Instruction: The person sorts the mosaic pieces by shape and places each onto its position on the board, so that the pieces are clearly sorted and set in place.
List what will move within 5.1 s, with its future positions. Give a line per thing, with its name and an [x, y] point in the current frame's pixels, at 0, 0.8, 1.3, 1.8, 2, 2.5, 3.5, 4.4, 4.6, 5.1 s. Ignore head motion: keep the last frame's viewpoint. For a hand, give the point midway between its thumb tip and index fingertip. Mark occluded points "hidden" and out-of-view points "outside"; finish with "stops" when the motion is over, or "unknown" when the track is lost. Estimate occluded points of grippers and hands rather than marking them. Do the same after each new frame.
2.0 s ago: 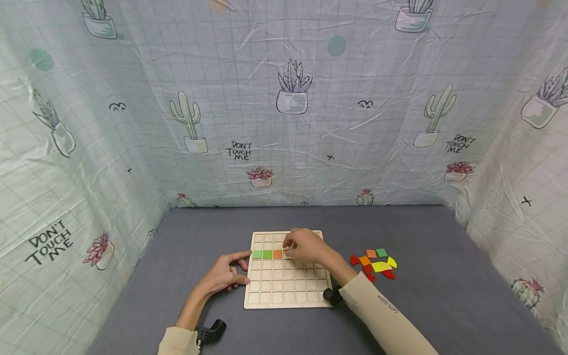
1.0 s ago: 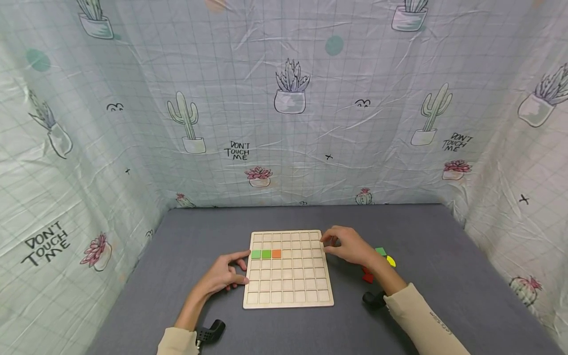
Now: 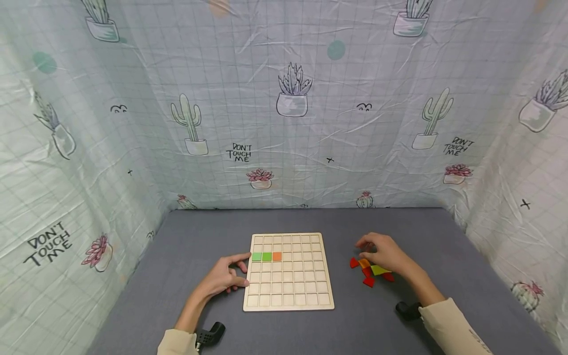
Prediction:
dark orange square tile: hidden [371, 257] [371, 257] [371, 256] [368, 255] [358, 251] [324, 252] [309, 252] [305, 252] [299, 252]
right hand: [357, 253] [369, 260] [369, 260] [368, 260] [367, 258] [356, 254] [322, 255] [305, 256] [301, 256] [294, 255]

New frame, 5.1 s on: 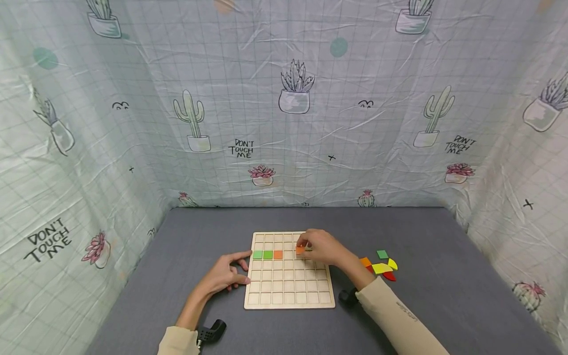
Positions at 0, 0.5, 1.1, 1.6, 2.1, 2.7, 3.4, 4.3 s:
dark orange square tile: [301, 250] [296, 253] [291, 254] stops
right hand: [295, 253] [291, 254] [289, 255] [285, 256] [284, 256] [284, 255] [284, 257] [310, 248]

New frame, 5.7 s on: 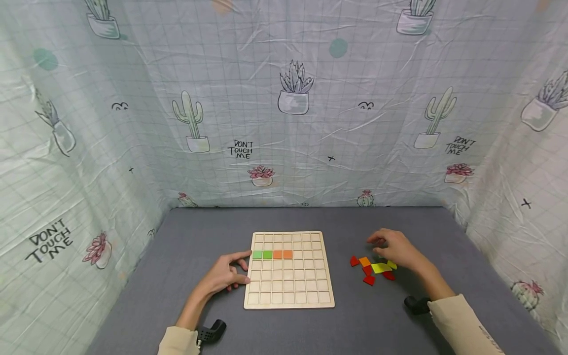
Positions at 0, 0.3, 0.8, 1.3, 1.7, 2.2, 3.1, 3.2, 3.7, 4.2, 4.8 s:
green square tile: [381, 254] [381, 254] [381, 256] [380, 256] [381, 251] [374, 249] [357, 247] [356, 247] [349, 245] [342, 244] [335, 245]
right hand: [369, 248] [377, 253] [380, 260] [379, 259] [379, 254] [372, 252] [355, 250] [354, 249] [347, 248] [340, 247] [332, 247]

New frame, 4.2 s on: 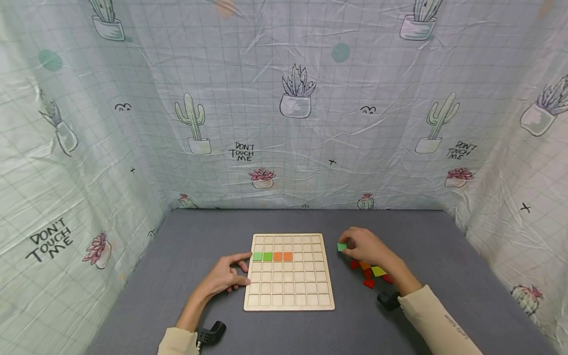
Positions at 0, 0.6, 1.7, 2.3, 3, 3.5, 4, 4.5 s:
green square tile: [343, 247] [335, 248] [317, 251] [308, 255] [301, 256] stops
right hand: [340, 250] [332, 250] [314, 253] [304, 257] [297, 258] stops

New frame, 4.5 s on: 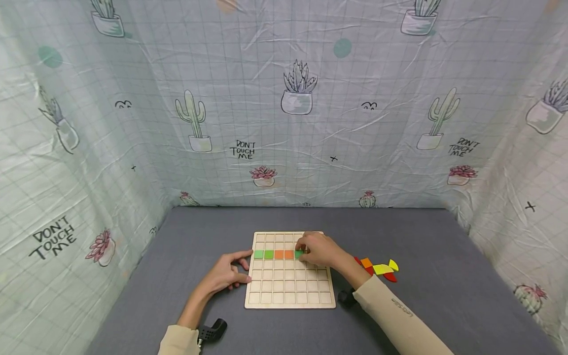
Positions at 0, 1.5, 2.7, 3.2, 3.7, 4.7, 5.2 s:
bright orange square tile: [367, 262] [367, 262] [366, 262] [365, 260] [365, 259] [361, 252] [352, 250]
right hand: [295, 257] [349, 248] [364, 264] [362, 263] [363, 264] [360, 256] [350, 254]

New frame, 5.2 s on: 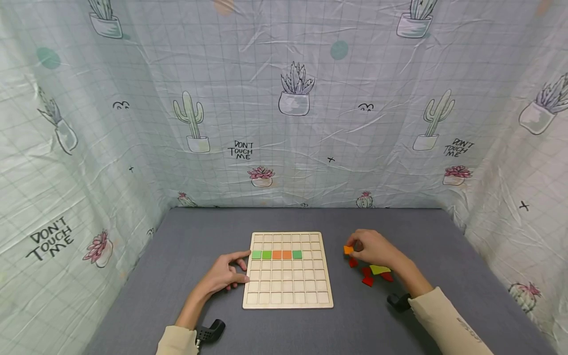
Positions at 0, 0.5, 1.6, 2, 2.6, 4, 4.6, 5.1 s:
bright orange square tile: [349, 249] [336, 248] [316, 254] [315, 254] [312, 254] [307, 253] stops
right hand: [347, 253] [334, 252] [314, 256] [312, 256] [310, 256] [304, 256] stops

